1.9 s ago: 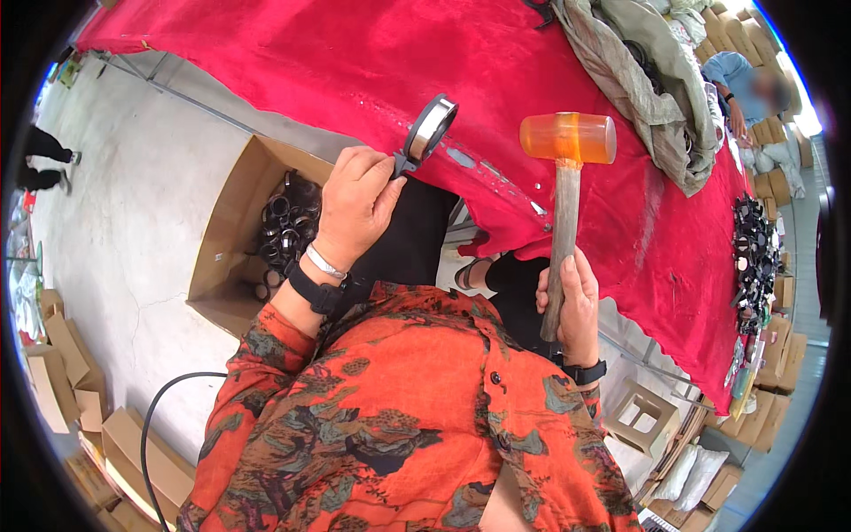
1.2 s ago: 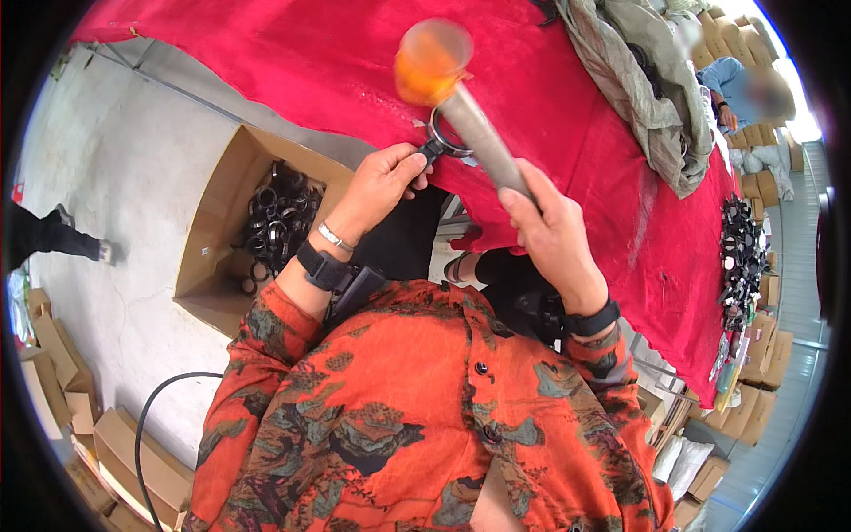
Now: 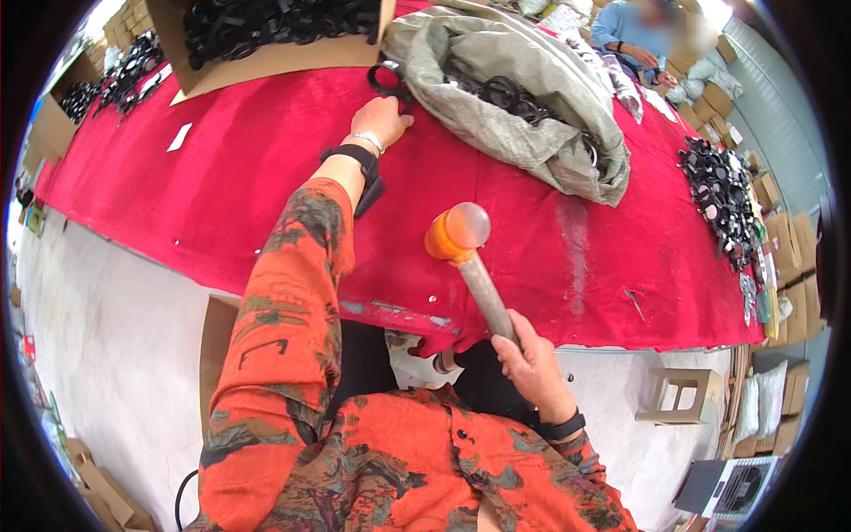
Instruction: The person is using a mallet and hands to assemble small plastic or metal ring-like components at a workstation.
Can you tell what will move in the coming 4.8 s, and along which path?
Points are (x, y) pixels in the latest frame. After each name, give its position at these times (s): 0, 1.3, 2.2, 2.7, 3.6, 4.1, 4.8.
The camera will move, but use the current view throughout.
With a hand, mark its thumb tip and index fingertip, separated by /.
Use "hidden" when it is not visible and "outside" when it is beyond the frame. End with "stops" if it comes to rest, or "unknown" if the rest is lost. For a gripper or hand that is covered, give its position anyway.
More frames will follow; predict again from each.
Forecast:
orange-headed mallet with wooden handle: (475, 273) (458, 276) (409, 312) (346, 279) (406, 244) (448, 255) (316, 277)
black handled ring with metal band: (388, 80) (349, 277) (321, 286) (330, 283) (333, 283) (327, 281) (323, 285)
left hand: (406, 117)/(392, 106) (317, 310)/(329, 309) (325, 312)/(338, 318) stops
right hand: (496, 340)/(505, 314) (484, 348)/(484, 323) (461, 386)/(462, 343) (406, 361)/(402, 313) (440, 297)/(446, 270) (473, 348)/(471, 310) (398, 365)/(391, 314)

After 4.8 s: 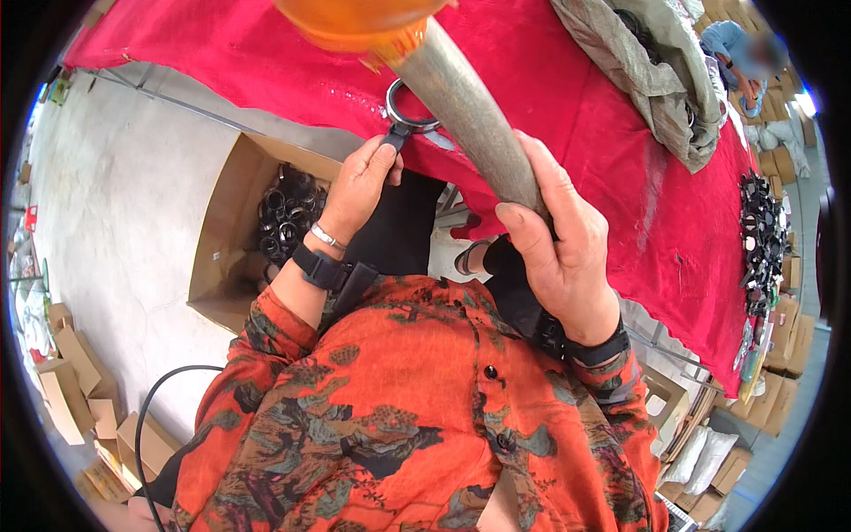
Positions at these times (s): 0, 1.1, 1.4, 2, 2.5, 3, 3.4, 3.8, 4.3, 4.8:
orange-headed mallet with wooden handle: (439, 73) (539, 78) (564, 105) (502, 172) (530, 175) (481, 105) (471, 50) (461, 92) (527, 121) (624, 166)
black handled ring with metal band: (410, 110) (417, 112) (416, 109) (418, 108) (422, 119) (424, 113) (429, 112) (428, 114) (422, 111) (261, 185)
left hand: (390, 146)/(398, 166) (389, 149)/(395, 169) (390, 147)/(398, 168) (399, 152)/(401, 161) (396, 171)/(384, 157) (394, 145)/(403, 164) (399, 146)/(404, 166) (397, 148)/(404, 168) (387, 145)/(396, 162) (253, 197)/(253, 202)
right hand: (497, 208)/(514, 144) (558, 173)/(556, 145) (568, 201)/(556, 177) (526, 256)/(531, 222) (539, 253)/(540, 223) (514, 223)/(531, 171) (503, 159)/(520, 127) (505, 166)/(518, 140) (537, 192)/(531, 185) (631, 237)/(652, 220)

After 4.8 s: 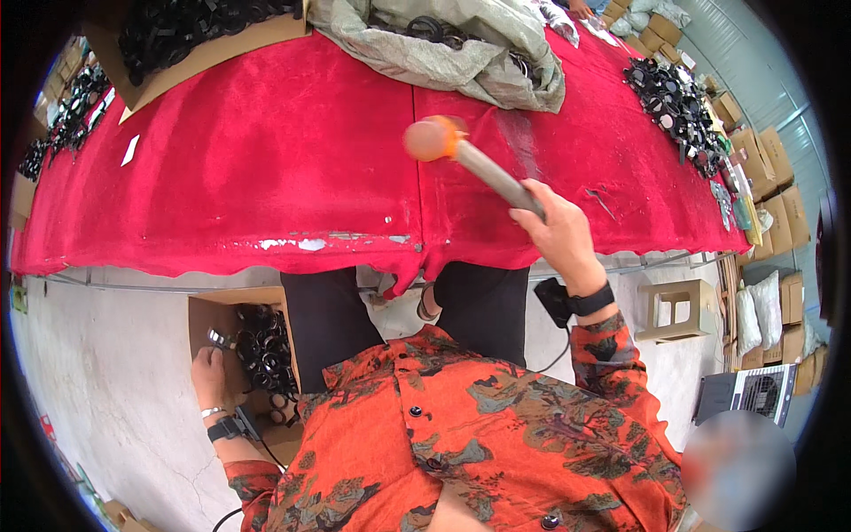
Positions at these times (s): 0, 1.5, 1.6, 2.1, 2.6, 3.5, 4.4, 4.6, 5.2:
orange-headed mallet with wooden handle: (472, 160) (601, 162) stops
gray-green woven sack of parts: (445, 43) (445, 43) (445, 43) (445, 36) (447, 70) (449, 97) stops
black plastic ring with handle: hidden (427, 25) (427, 25) (427, 25) (427, 25) (455, 48) (437, 174) (439, 202) (379, 202)
shiny metal band ring: hidden hidden hidden hidden hidden hidden (448, 135) (453, 168) (434, 206)
left hand: (220, 352)/(222, 356) (290, 208)/(272, 180) (291, 207)/(274, 178) (430, 75)/(432, 43) (433, 88)/(427, 97) (434, 48)/(434, 58) (409, 160)/(426, 157) (421, 184)/(438, 186) (368, 171)/(388, 161)
right hand: (517, 212)/(528, 184) (538, 206)/(547, 190) stops

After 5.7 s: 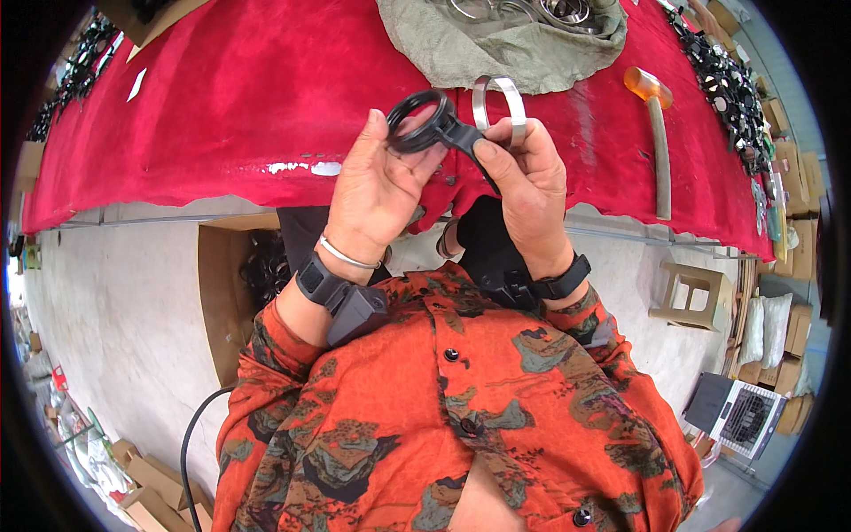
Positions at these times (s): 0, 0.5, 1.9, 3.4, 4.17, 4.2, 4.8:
black plastic ring with handle: (422, 122) (397, 95) (392, 164) (409, 189) (404, 185) (406, 188) (398, 182)
shiny metal band ring: (499, 112) (493, 127) (423, 151) (413, 175) (409, 169) (411, 172) (427, 160)
left hand: (370, 106)/(419, 107) (404, 118)/(423, 113) (402, 201)/(404, 167) (373, 182)/(395, 194) (406, 212)/(393, 175) (406, 215)/(396, 180) (402, 202)/(403, 178)
right hand: (482, 147)/(489, 137) (517, 134)/(495, 126) (448, 185)/(442, 161) (448, 162)/(429, 154) (433, 213)/(433, 198) (432, 214)/(432, 201) (447, 199)/(446, 192)

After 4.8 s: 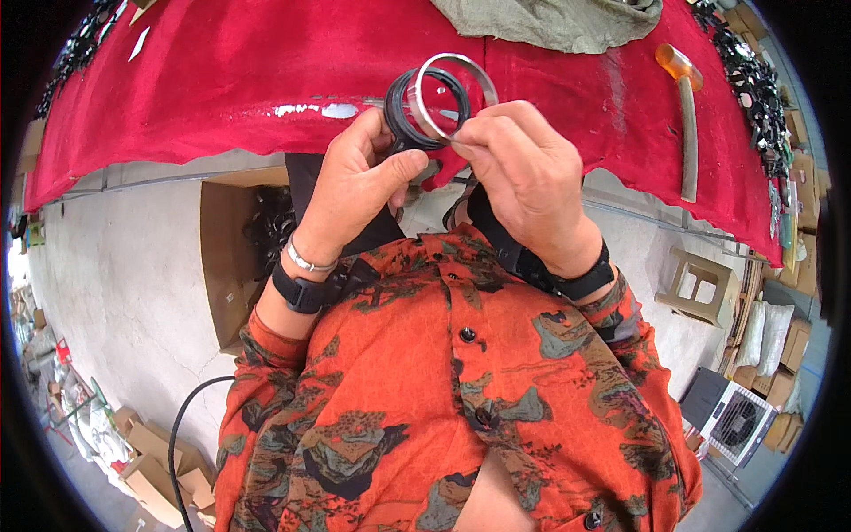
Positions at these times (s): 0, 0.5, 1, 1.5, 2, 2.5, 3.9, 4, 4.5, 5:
orange-headed mallet with wooden handle: (687, 106) (687, 106) (687, 106) (687, 106) (687, 106) (687, 106) (466, 93) (479, 54) (415, 60) (334, 34)
black plastic ring with handle: (424, 112) (432, 117) (443, 150) (430, 148) (427, 130) (232, 18) (334, 95) (331, 89) (334, 88) (337, 83)
shiny metal band ring: (455, 98) (439, 116) (447, 148) (433, 146) (433, 126) (236, 11) (335, 88) (332, 82) (334, 81) (338, 77)
left hand: (423, 146)/(425, 121) (413, 132)/(419, 140) (392, 125)/(409, 174) (385, 114)/(403, 157) (411, 157)/(411, 138) (234, 52)/(221, 42) (320, 141)/(335, 153) (319, 136)/(334, 149) (327, 133)/(342, 149) (332, 132)/(343, 151)
right hand: (475, 144)/(474, 134) (453, 167)/(446, 153) (482, 108)/(471, 115) (457, 163)/(449, 112) (468, 130)/(446, 106) (575, 106)/(580, 87) (521, 169)/(508, 127) (523, 157)/(515, 103) (476, 153)/(462, 77) (397, 86)/(398, 44)

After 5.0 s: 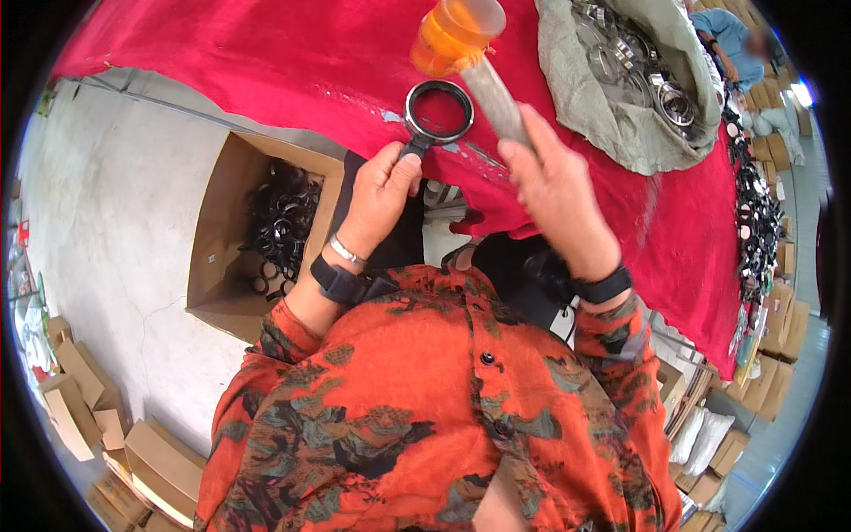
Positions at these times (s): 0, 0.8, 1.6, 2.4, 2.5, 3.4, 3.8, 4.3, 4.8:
orange-headed mallet with wooden handle: (484, 85) (547, 128) (482, 110) (494, 89) (513, 80) (524, 171) (493, 185) (525, 114) (546, 158)
black plastic ring with handle: (436, 116) hidden (426, 119) (435, 118) (431, 119) (428, 115) (420, 115) (417, 118) (429, 142)
shiny metal band ring: (439, 110) hidden (429, 112) (438, 113) (435, 113) (431, 109) (423, 110) (419, 114) (435, 140)
right hand: (507, 156)/(518, 117) (563, 201)/(564, 164) (499, 199)/(511, 134) (520, 152)/(531, 114) (533, 141)/(543, 110) (532, 232)/(541, 197) (512, 248)/(528, 201) (530, 191)/(534, 155) (554, 214)/(551, 189)

